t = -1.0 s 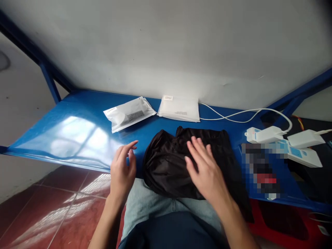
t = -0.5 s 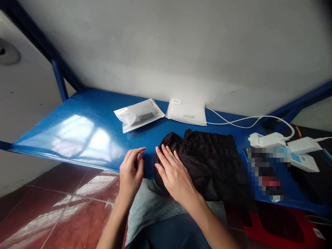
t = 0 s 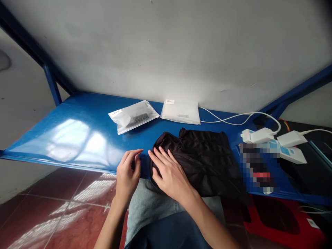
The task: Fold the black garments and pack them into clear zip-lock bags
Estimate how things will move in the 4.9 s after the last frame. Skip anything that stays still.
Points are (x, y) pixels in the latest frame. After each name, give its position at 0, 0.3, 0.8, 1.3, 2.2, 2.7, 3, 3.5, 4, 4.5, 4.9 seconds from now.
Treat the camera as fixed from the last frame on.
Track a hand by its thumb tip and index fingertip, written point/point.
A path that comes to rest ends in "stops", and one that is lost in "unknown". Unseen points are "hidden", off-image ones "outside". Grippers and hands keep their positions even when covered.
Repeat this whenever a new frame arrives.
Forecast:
black garment: (192, 167) (193, 167) (205, 164) (210, 166) (200, 165) (209, 166) (212, 167) (198, 161) (191, 159) stops
left hand: (139, 156)/(144, 151) (139, 154)/(143, 148) (196, 158)/(199, 143) (198, 163)/(204, 150) (170, 156)/(182, 144) (196, 157)/(203, 149) (216, 163)/(217, 160) (197, 158)/(198, 144) (191, 158)/(193, 143) (187, 156)/(190, 144) (183, 139)/(183, 130)
right hand: (156, 168)/(149, 151) (165, 157)/(155, 148) (218, 169)/(212, 159) (214, 169)/(208, 157) (206, 155)/(196, 136) (224, 158)/(224, 153) (228, 160)/(235, 150) (209, 157)/(199, 143) (195, 158)/(193, 143) (194, 160)/(191, 145) (201, 146)/(194, 138)

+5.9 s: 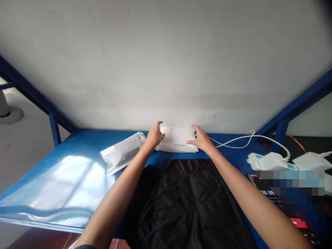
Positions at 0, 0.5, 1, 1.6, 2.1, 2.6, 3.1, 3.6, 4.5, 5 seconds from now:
black garment: (184, 203) (184, 203) (184, 203) (184, 203) (184, 203) (184, 203) (208, 196) (221, 207) (198, 213) (197, 213)
clear zip-lock bag: (177, 138) (184, 143) (202, 190) (176, 196) (180, 198) (177, 194) (172, 185) (177, 185) (173, 184) (171, 184)
left hand: (163, 136)/(162, 124) (181, 156)/(182, 144) (208, 246)/(213, 193) (193, 226)/(179, 187) (182, 233)/(186, 208) (177, 221)/(177, 223) (176, 204)/(173, 209) (183, 208)/(178, 209) (172, 207)/(174, 210) (178, 213)/(179, 214)
right hand: (187, 141)/(192, 126) (197, 136)/(198, 128) (223, 174)/(214, 159) (210, 194)/(204, 174) (221, 196)/(210, 176) (215, 197)/(202, 165) (214, 198)/(207, 186) (230, 214)/(221, 176) (203, 213)/(190, 203) (207, 221)/(190, 206)

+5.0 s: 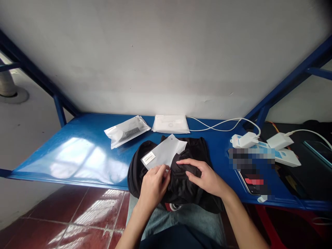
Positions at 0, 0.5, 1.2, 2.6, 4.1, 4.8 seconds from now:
black garment: (183, 171) (182, 172) (182, 169) (181, 159) (178, 158) (181, 159)
clear zip-lock bag: (164, 154) (166, 153) (169, 153) (170, 150) (175, 154) (181, 158)
left hand: (168, 172)/(169, 173) (166, 170)/(167, 172) (169, 174)/(170, 173) (170, 176)/(172, 178) (173, 182)/(176, 181) (163, 178)/(166, 176)
right hand: (189, 174)/(177, 164) (188, 170)/(176, 161) (190, 163)/(184, 155) (179, 157)/(181, 143) (183, 152)/(188, 137) (176, 183)/(171, 177)

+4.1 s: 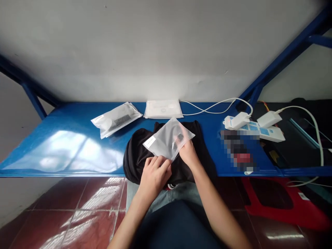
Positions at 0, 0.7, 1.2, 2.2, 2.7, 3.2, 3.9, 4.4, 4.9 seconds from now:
black garment: (171, 143) (174, 144) (176, 143) (172, 147) (170, 149) (170, 149) (170, 149) (170, 149) (172, 151)
clear zip-lock bag: (169, 140) (174, 142) (176, 143) (172, 146) (172, 151) (170, 148) (169, 149) (169, 149) (172, 151)
left hand: (167, 166)/(170, 165) (157, 163)/(160, 161) (159, 165)/(160, 167) (148, 163)/(152, 162) (127, 165)/(142, 164) (168, 148)/(166, 136) (168, 149)/(165, 136) (168, 149)/(165, 136) (157, 150)/(151, 139)
right hand: (176, 137)/(181, 122) (170, 167)/(164, 161) (166, 162)/(162, 162) (194, 155)/(190, 155) (206, 161)/(200, 156) (170, 146)/(171, 132) (171, 147)/(171, 134) (171, 146)/(171, 135) (184, 144)/(187, 133)

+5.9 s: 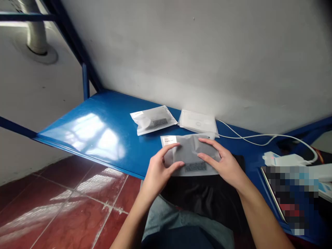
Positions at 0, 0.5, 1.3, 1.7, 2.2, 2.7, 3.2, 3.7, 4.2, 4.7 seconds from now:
black garment: (190, 154) (152, 118) hidden hidden hidden hidden hidden hidden hidden hidden
clear zip-lock bag: (190, 154) (152, 118) (154, 116) stops
black garment: (197, 194) (197, 194) (197, 194) (197, 194) (197, 194) (197, 194) (205, 172) stops
left hand: (182, 161)/(178, 144) (141, 117)/(142, 120) (153, 114)/(151, 107) (202, 148)/(202, 137) (203, 153)/(205, 141) (201, 145)/(201, 133) (199, 137)/(194, 131) (196, 137)/(192, 132) (197, 137)/(193, 133) (195, 139)/(192, 134)
right hand: (199, 152)/(198, 140) (162, 112)/(160, 110) (156, 111)/(156, 105) (215, 148)/(216, 134) (223, 159)/(226, 145) (222, 150)/(222, 138) (236, 147)/(233, 137) (233, 147)/(232, 141) (235, 147)/(235, 144) (237, 147)/(233, 147)

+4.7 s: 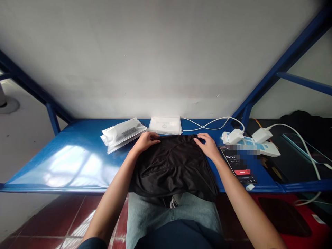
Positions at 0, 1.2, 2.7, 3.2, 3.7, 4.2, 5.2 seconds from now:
left hand: (162, 141)/(160, 138) (172, 169)/(173, 152) (151, 173)/(155, 173) (148, 162)/(147, 166) (155, 161)/(162, 149) (144, 159)/(143, 147) (120, 166)/(123, 156)
right hand: (195, 138)/(196, 138) (189, 167)/(184, 152) (208, 189)/(206, 185) (206, 163)/(208, 164) (200, 164)/(193, 156) (178, 170)/(176, 154) (131, 167)/(133, 158)

